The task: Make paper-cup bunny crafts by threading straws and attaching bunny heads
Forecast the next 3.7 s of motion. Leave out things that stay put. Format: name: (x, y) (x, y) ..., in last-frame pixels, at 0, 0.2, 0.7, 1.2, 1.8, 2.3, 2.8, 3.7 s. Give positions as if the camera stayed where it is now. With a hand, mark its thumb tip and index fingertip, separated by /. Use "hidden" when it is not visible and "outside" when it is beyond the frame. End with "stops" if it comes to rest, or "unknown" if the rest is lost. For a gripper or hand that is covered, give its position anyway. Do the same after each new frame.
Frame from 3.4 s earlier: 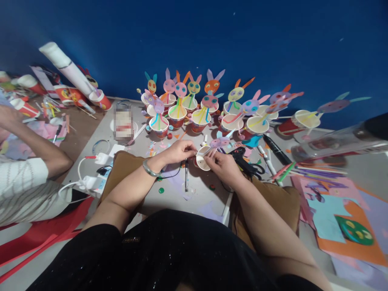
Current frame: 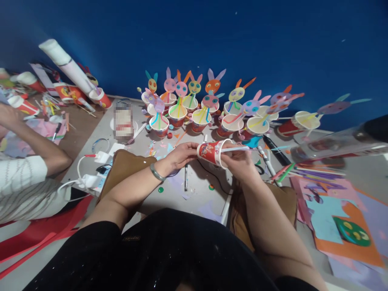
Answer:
red paper cup with pink straws and purple bunny head: (214, 153) (216, 153) (216, 154) (217, 143) (221, 147) (220, 147) (217, 146) (224, 167)
left hand: (202, 152)/(200, 147) (205, 150)/(202, 150) (208, 155)/(200, 153) (207, 152)/(206, 148) (211, 159)/(212, 155) (212, 162)/(212, 163) (206, 158)/(213, 158) (214, 177)/(217, 173)
right hand: (214, 152)/(216, 154) (214, 150)/(217, 156) (212, 151)/(214, 155) (222, 156)/(229, 135) (204, 162)/(221, 139) (206, 161)/(221, 136) unknown

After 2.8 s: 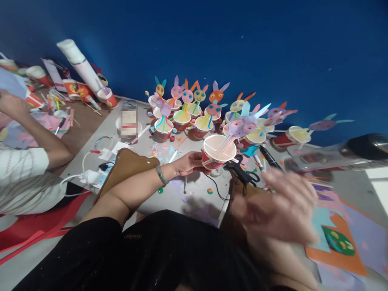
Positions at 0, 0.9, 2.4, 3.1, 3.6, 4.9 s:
red paper cup with pink straws and purple bunny head: (218, 151) (225, 171) (218, 176) (221, 168) (220, 160) (224, 159)
left hand: (208, 162)/(214, 163) (215, 180)/(216, 177) (213, 178)/(214, 175) (213, 178)/(217, 176) (210, 175)/(218, 174) (213, 176)/(219, 172)

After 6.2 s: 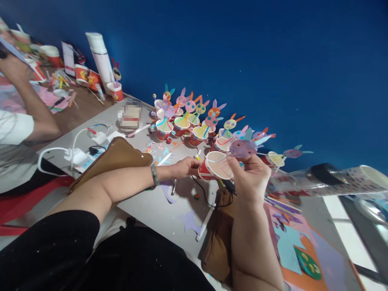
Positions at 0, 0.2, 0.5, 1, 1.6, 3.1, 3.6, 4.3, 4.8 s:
red paper cup with pink straws and purple bunny head: (217, 165) (217, 165) (217, 165) (218, 165) (219, 165) (214, 157) (210, 172) stops
left hand: (208, 179)/(206, 177) (209, 178)/(205, 175) (210, 179)/(203, 174) (211, 180)/(209, 177) (209, 182)/(210, 177) (208, 171)/(208, 168) (207, 180)/(205, 178) stops
right hand: (228, 155)/(229, 158) (228, 155)/(230, 157) (229, 154)/(231, 158) (227, 153)/(230, 154) (246, 146)/(245, 152) (208, 180)/(211, 162) (207, 192)/(205, 175) (210, 184)/(208, 176) (208, 186)/(209, 178)

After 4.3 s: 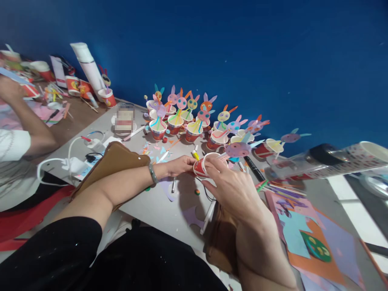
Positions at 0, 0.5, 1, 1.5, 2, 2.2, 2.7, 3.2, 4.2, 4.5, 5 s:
red paper cup with pink straws and purple bunny head: (206, 166) (205, 169) (206, 165) (204, 144) (207, 143) (206, 147) (208, 153) (203, 154) (196, 161) (194, 160) (194, 158)
left hand: (203, 175)/(202, 173) (203, 175)/(200, 172) (204, 171)/(201, 169) (200, 159)/(201, 156) (197, 158)/(202, 158) (199, 159)/(204, 157) (200, 169)/(201, 166) (199, 147)/(197, 144) (189, 160)/(189, 164) (188, 160)/(190, 163) (189, 157)/(189, 158)
right hand: (207, 178)/(205, 170) (206, 180)/(206, 173) (209, 172)/(205, 168) (213, 154)/(231, 140) unknown

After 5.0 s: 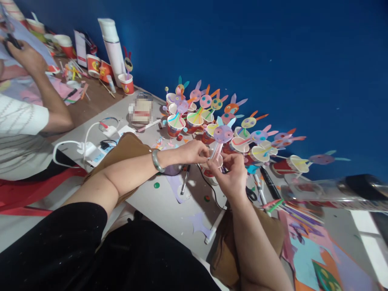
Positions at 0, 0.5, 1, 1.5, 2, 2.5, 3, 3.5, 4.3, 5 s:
red paper cup with pink straws and purple bunny head: (212, 163) (208, 169) (207, 170) (208, 167) (207, 169) (209, 167) (211, 161) (211, 159) (208, 162) (206, 161)
left hand: (206, 161)/(205, 162) (204, 167)/(201, 168) (205, 166)/(210, 163) (200, 159)/(202, 162) (203, 160)/(202, 163) (199, 161)/(200, 162) (198, 154)/(199, 155) (197, 157)/(195, 158) (209, 163)/(212, 156) (211, 155)/(206, 152)
right hand: (208, 161)/(225, 161) (208, 164)/(209, 163) (211, 165)/(212, 168) (211, 163)/(213, 169) (207, 162)/(208, 166) (210, 161)/(212, 166) (222, 166)/(220, 162) (211, 170)/(214, 159) (210, 163)/(212, 171) (211, 161)/(216, 160)

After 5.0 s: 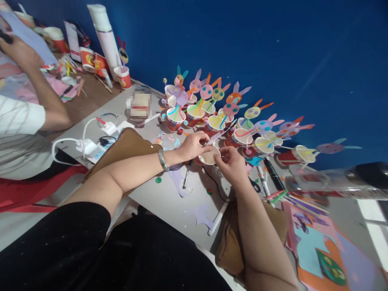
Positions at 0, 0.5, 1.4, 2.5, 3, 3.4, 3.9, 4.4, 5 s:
left hand: (213, 148)/(207, 146) (216, 150)/(212, 146) (214, 143)/(211, 142) (211, 148)/(207, 147) (211, 149)/(207, 149) (205, 147)/(209, 144) (202, 151)/(203, 151) (195, 115)/(197, 120) (201, 145)/(202, 143)
right hand: (213, 154)/(218, 153) (214, 151)/(218, 157) (216, 151)/(215, 157) (212, 153)/(212, 154) (210, 154)/(213, 156) (210, 155)/(215, 158) (211, 159)/(212, 148) (212, 159)/(212, 147) (211, 160)/(215, 157)

